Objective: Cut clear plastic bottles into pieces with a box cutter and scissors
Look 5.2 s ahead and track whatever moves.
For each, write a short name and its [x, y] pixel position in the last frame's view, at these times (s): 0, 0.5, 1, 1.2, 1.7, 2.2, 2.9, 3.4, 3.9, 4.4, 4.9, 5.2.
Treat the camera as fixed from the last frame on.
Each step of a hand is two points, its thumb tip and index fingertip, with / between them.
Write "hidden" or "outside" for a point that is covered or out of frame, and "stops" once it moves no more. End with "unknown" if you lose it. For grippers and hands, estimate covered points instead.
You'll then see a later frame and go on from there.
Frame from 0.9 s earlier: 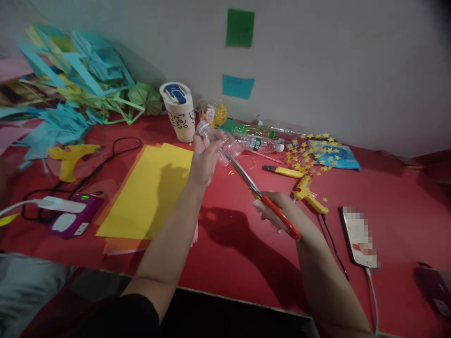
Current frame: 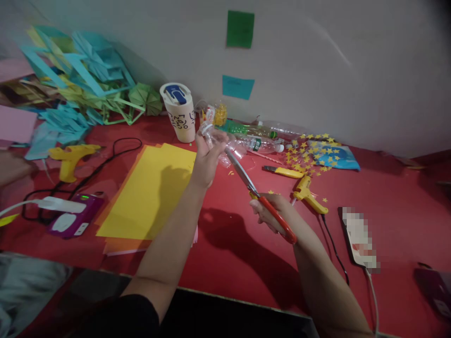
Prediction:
clear plastic bottle top: [223, 143] [225, 144] [224, 144] [228, 145] [229, 147] [231, 148] [229, 146] [231, 147] [230, 147] [214, 139] stops
red-handled scissors: [257, 194] [259, 194] [259, 194] [259, 193] [260, 192] [262, 192] [262, 192] [262, 192] [264, 192] stops
left hand: [226, 141]/[214, 127] [229, 145]/[217, 129] [229, 145]/[216, 128] [233, 148]/[220, 129] [235, 149]/[221, 130] [239, 154]/[225, 127] [237, 155]/[222, 126] [237, 156]/[224, 126] [239, 158]/[224, 127] [209, 141]/[203, 126] [210, 141]/[203, 130] [219, 141]/[206, 130]
right hand: [243, 201]/[260, 214] [245, 200]/[265, 212] [245, 200]/[263, 213] [247, 200]/[263, 211] [246, 199]/[262, 211] [249, 199]/[265, 211] [250, 199]/[265, 210] [247, 197]/[262, 210] [248, 197]/[265, 211] [249, 201]/[270, 208] stops

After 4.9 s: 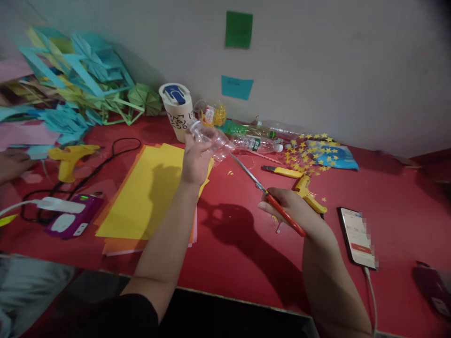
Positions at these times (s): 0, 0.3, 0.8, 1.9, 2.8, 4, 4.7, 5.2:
clear plastic bottle top: [212, 140] [214, 140] [217, 143] [218, 143] [221, 144] [226, 143] [229, 146] [229, 147]
left hand: [209, 141]/[202, 130] [217, 141]/[205, 131] [221, 139]/[209, 133] [223, 138]/[210, 132] [226, 141]/[213, 126] [232, 148]/[217, 130] [239, 154]/[221, 125] [236, 159]/[219, 124]

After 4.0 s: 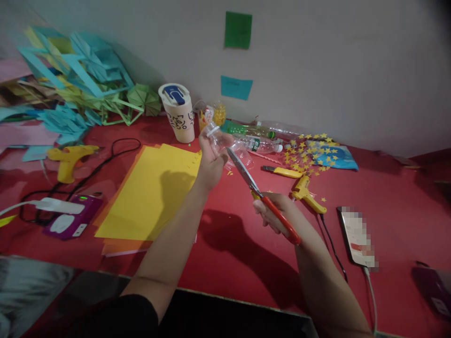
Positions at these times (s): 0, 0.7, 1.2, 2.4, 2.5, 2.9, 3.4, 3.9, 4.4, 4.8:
clear plastic bottle top: [225, 144] [229, 146] [229, 147] [230, 149] [228, 146] [214, 140] [215, 142] [218, 143] stops
red-handled scissors: [261, 195] [261, 195] [262, 195] [261, 194] [262, 195] [271, 193] [268, 194] [263, 196] stops
left hand: [231, 148]/[216, 130] [238, 154]/[221, 125] [236, 160]/[219, 124] [240, 159]/[222, 128] [235, 155]/[217, 128] [211, 145]/[206, 129] [216, 146]/[206, 132] [223, 141]/[209, 132] stops
right hand: [245, 201]/[262, 214] [247, 201]/[263, 213] [248, 200]/[264, 211] [248, 200]/[265, 213] [247, 203]/[266, 214] [257, 206]/[275, 209] [253, 204]/[275, 210] [248, 206]/[272, 213] stops

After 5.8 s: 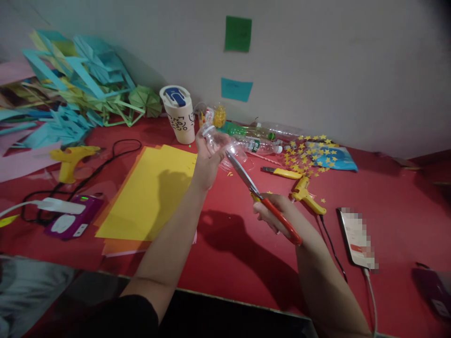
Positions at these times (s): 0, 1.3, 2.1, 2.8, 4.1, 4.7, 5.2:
clear plastic bottle top: [223, 146] [225, 147] [222, 146] [226, 147] [229, 149] [212, 140] [212, 142]
left hand: [229, 148]/[213, 128] [230, 152]/[214, 124] [231, 154]/[214, 123] [233, 156]/[216, 122] [242, 159]/[224, 130] [217, 153]/[204, 126] [210, 143]/[204, 134]

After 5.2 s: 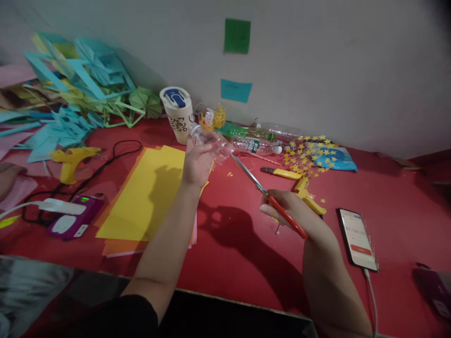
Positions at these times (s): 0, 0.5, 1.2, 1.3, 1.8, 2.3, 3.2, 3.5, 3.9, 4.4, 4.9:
clear plastic bottle top: [211, 143] [212, 144] [217, 145] [217, 145] [217, 145] [218, 145] [223, 146] stops
left hand: [209, 143]/[203, 135] [217, 139]/[206, 136] [221, 140]/[209, 134] [222, 141]/[210, 135] [220, 140]/[210, 133] [223, 144]/[211, 130] [229, 149]/[215, 125] [230, 150]/[217, 126] [230, 150]/[215, 125] [233, 156]/[218, 126] [232, 157]/[217, 127]
right hand: [251, 207]/[270, 210] [251, 205]/[273, 211] [248, 206]/[269, 214] [248, 206]/[269, 213] [245, 204]/[262, 215] [245, 207]/[263, 215] [244, 206]/[262, 216] stops

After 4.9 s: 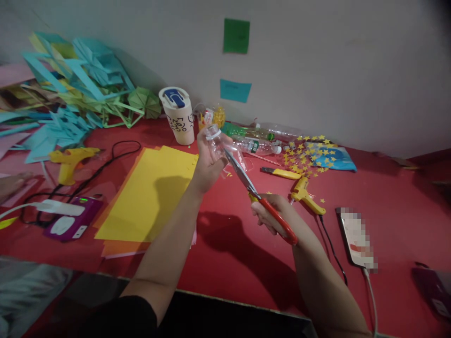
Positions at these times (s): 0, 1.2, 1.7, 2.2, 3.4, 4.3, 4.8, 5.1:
clear plastic bottle top: [223, 147] [227, 150] [215, 143] [211, 143] [214, 146] [214, 145] [207, 142] [214, 172]
red-handled scissors: [258, 197] [260, 195] [261, 195] [267, 195] [263, 197] [261, 199] [271, 214] [277, 209]
left hand: [232, 157]/[217, 127] [240, 162]/[224, 131] [213, 149]/[207, 129] [210, 147]/[201, 132] [217, 138]/[205, 134] [219, 138]/[206, 131] [217, 137]/[198, 128] [222, 167]/[209, 160]
right hand: [244, 203]/[260, 215] [247, 201]/[261, 213] [245, 205]/[268, 212] [252, 205]/[273, 211] [249, 208]/[271, 215] [247, 208]/[271, 215] [252, 219]/[279, 227] [261, 211]/[275, 223]

